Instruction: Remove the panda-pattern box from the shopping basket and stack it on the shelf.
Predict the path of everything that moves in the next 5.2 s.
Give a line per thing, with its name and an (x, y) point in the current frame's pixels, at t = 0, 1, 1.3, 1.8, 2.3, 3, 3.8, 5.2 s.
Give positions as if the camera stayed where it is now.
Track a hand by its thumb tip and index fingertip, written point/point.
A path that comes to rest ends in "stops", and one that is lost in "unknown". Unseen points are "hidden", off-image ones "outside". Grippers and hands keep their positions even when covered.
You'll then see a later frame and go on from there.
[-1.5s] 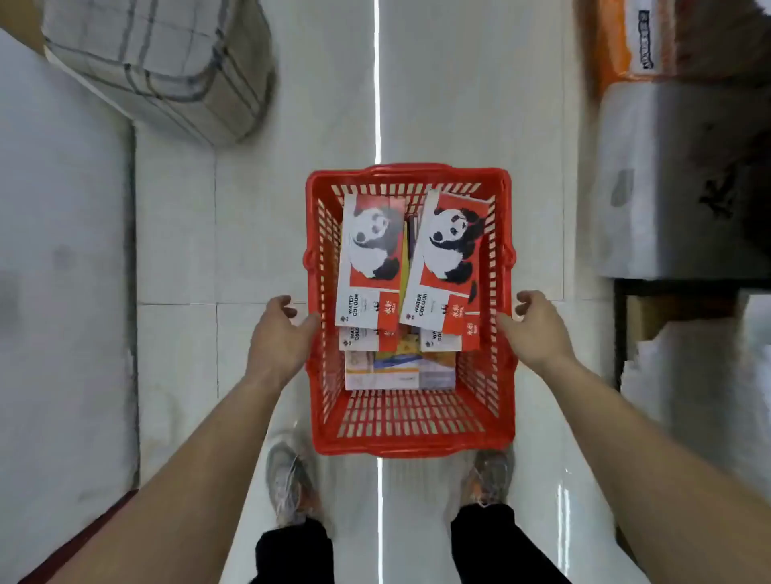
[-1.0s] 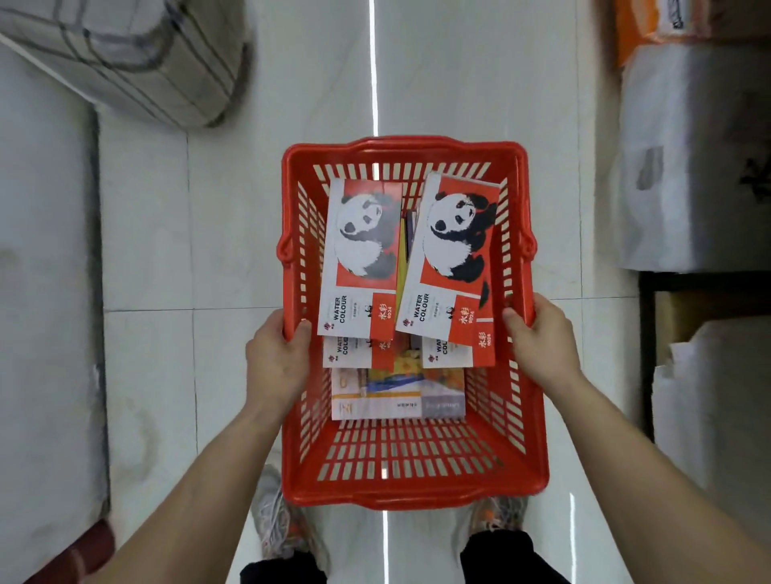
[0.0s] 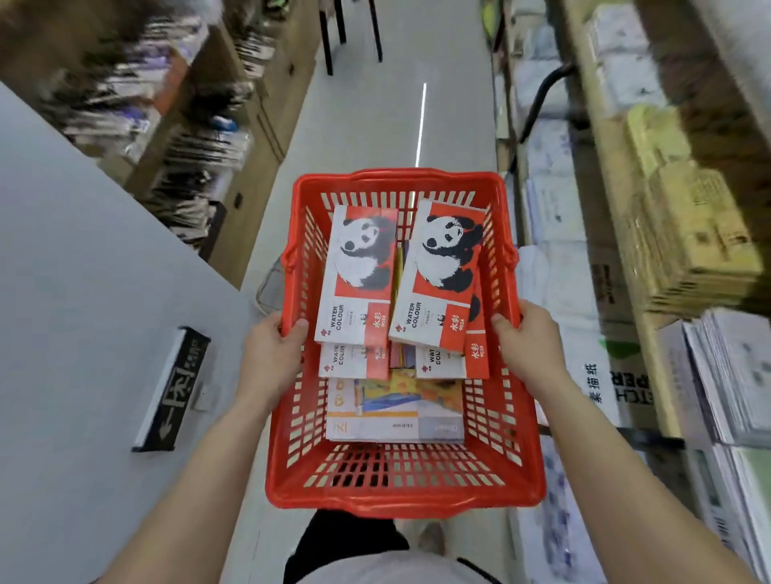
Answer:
red shopping basket: (404, 343) (370, 34) outside outside outside outside outside outside
pair of panda watercolour boxes: (359, 279) (359, 279) (359, 279) (359, 279) (359, 279) (359, 279) (359, 279) outside
panda watercolour box: (438, 275) (438, 275) (438, 275) (438, 275) (438, 275) (438, 275) (438, 275) outside
left hand: (303, 314)/(308, 320) (308, 23)/(313, 34) outside outside outside outside outside outside
right hand: (498, 315)/(491, 312) (427, 17)/(422, 14) outside outside outside outside outside outside

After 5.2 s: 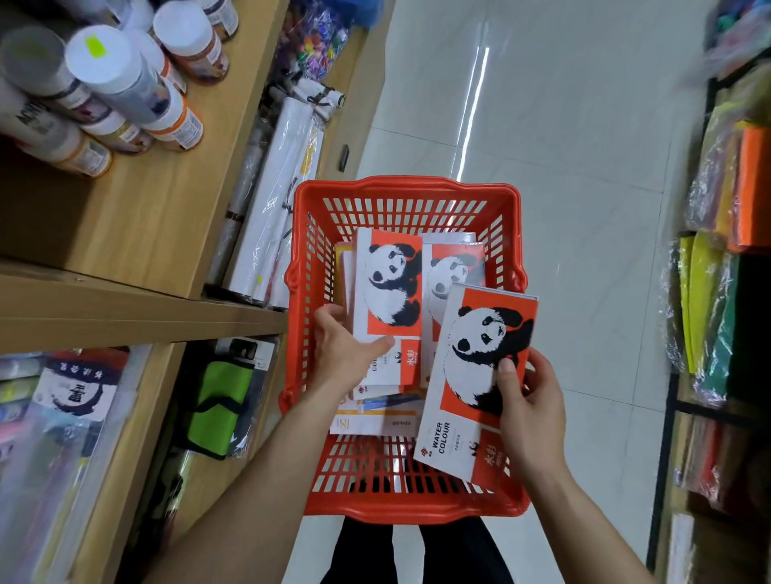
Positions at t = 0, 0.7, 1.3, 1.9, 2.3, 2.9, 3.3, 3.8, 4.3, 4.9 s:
pair of panda watercolour boxes: (388, 307) (309, 321) (282, 337) (279, 352) (288, 355) (299, 362) (165, 562) hidden hidden hidden
panda watercolour box: (477, 383) (444, 329) (430, 335) (398, 341) (380, 359) (409, 369) (482, 495) hidden hidden hidden
panda watercolour box: (453, 271) (453, 271) (453, 271) (451, 296) (421, 319) (450, 331) (557, 364) hidden hidden hidden
left hand: (390, 337)/(343, 310) (304, 360)/(259, 315) (284, 373)/(238, 334) (279, 388)/(237, 352) (285, 391)/(246, 358) (295, 395)/(258, 339) (222, 519)/(148, 405) unknown
right hand: (506, 361)/(512, 346) (470, 309)/(472, 296) (415, 337)/(475, 316) (395, 340)/(471, 313) (374, 357)/(435, 326) (414, 362)/(459, 338) (486, 449)/(530, 395) unknown

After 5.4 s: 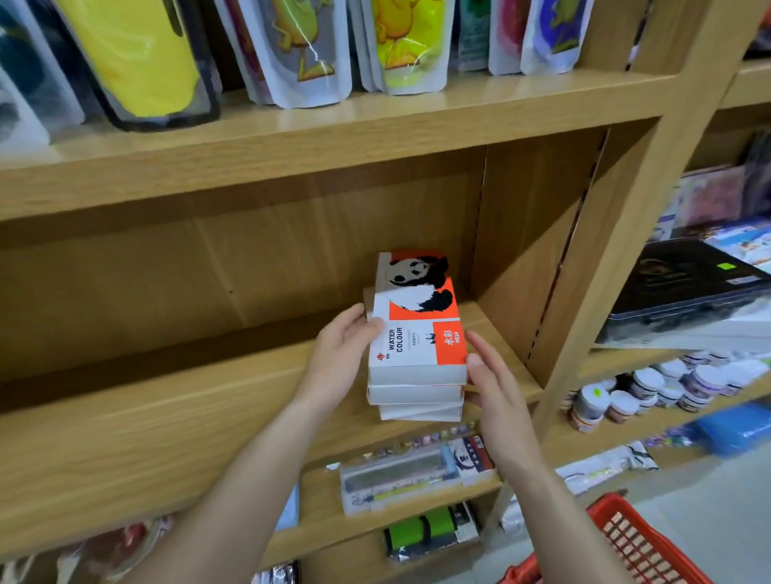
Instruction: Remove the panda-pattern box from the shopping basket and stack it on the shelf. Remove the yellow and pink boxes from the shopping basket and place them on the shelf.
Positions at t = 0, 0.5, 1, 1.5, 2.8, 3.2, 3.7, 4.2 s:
pair of panda watercolour boxes: (417, 315) (453, 288) (469, 273) (462, 276) hidden hidden hidden hidden
panda watercolour box: (417, 395) (456, 344) (467, 330) (453, 324) hidden hidden hidden hidden
panda watercolour box: (419, 412) (457, 368) (469, 356) (451, 346) hidden hidden hidden hidden
left hand: (381, 320)/(372, 307) (426, 316)/(420, 309) (468, 328)/(444, 301) (438, 372)/(439, 344) (539, 551)/(555, 538) (540, 552)/(556, 538) (540, 552)/(556, 540) outside
right hand: (470, 355)/(464, 327) (504, 345)/(495, 321) (475, 390)/(498, 354) (501, 425)/(528, 393) (587, 557)/(613, 568) (579, 569)/(607, 580) outside/(618, 577) outside

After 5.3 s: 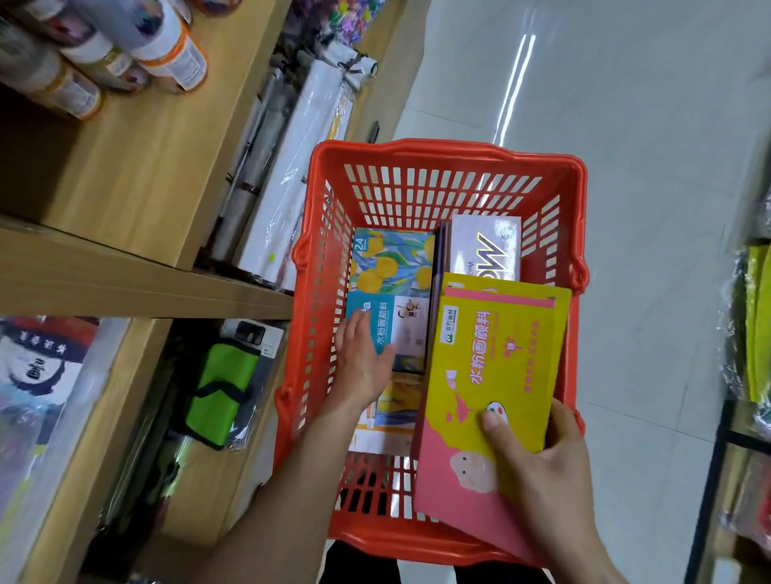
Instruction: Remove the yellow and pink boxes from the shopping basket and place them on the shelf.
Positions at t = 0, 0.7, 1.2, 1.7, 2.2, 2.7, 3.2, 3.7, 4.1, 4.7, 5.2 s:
stack of yellow and pink boxes: (492, 409) (574, 393) (591, 393) (583, 396) (582, 398) (576, 396) (574, 396) (571, 393) (561, 444) hidden hidden
blue floral HiHi HaHa box: (390, 297) (391, 298) (391, 298) (389, 295) (395, 298) (396, 292) (398, 293) (396, 311) (193, 535) hidden hidden
left hand: (387, 340)/(360, 309) (395, 339)/(345, 311) (398, 336)/(351, 317) (379, 342)/(345, 322) (410, 335)/(347, 317) (426, 331)/(362, 311) (428, 330)/(354, 313) (380, 331)/(356, 317) outside unknown
right hand: (483, 420)/(508, 394) (587, 410)/(594, 386) (606, 408)/(612, 383) (600, 410)/(604, 382) (593, 409)/(607, 387) (591, 407)/(600, 381) (590, 408)/(598, 382) (577, 403)/(598, 385) (615, 538)/(625, 435) unknown

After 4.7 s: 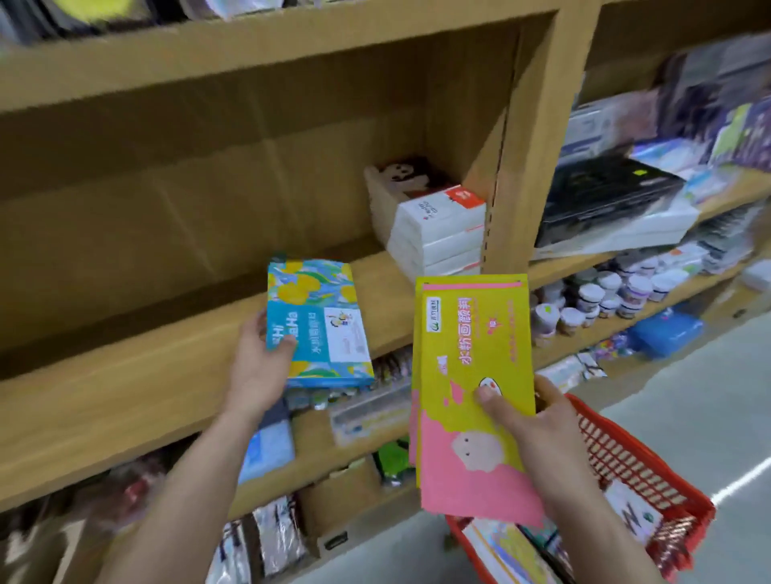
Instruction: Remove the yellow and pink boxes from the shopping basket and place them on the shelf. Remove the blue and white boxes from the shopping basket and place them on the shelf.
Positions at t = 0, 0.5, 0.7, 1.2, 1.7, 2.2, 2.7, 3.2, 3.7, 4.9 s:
stack of yellow and pink boxes: (475, 391) (296, 303) (300, 293) (323, 299) stops
blue floral HiHi HaHa box: (317, 320) (331, 349) (337, 361) stops
blue floral HiHi HaHa box: hidden (536, 499) (536, 499) (536, 499) (536, 499) (536, 499) (536, 499) (536, 499) (530, 500) (568, 502)
left hand: (291, 338)/(278, 315) (219, 375)/(221, 352) (244, 358)/(239, 324) (270, 376)/(277, 348) (471, 482)/(474, 472) (511, 450)/(513, 437) (512, 448)/(527, 433) (524, 450)/(533, 440) (553, 521)/(522, 475) (552, 496)/(559, 496)
right hand: (478, 396)/(487, 384) (278, 288)/(294, 296) (275, 274)/(293, 285) (357, 281)/(356, 295) (608, 505)/(611, 511) (535, 496)/(547, 493) (510, 483)/(512, 476) (525, 507)/(549, 508) (597, 545)/(609, 542) (592, 499)/(595, 484)

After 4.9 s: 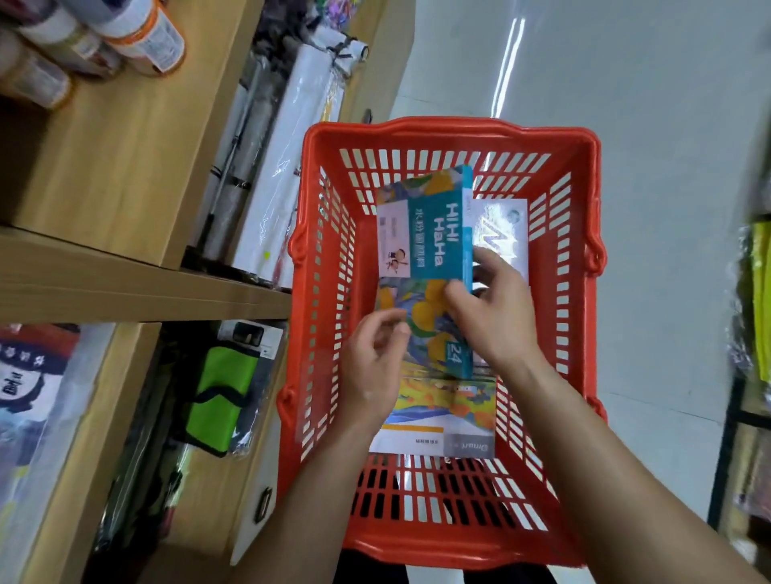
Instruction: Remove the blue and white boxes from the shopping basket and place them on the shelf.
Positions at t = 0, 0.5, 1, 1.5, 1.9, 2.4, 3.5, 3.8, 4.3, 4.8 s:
blue floral HiHi HaHa box: (425, 272) (608, 372) (590, 369) (589, 369) (579, 369) (577, 367) hidden hidden hidden hidden
stack of white Marie's watercolour boxes: (500, 247) (483, 281) (487, 283) (489, 281) (483, 280) (441, 313) hidden hidden hidden hidden
left hand: (403, 326)/(410, 313) (481, 316)/(453, 289) (482, 316)/(447, 282) (486, 312)/(464, 294) (480, 310)/(458, 289) (434, 371)/(391, 322) unknown
right hand: (452, 286)/(442, 255) (668, 359)/(666, 362) (650, 360)/(647, 360) (649, 352)/(643, 352) (639, 358)/(639, 358) (672, 363)/(660, 370) unknown

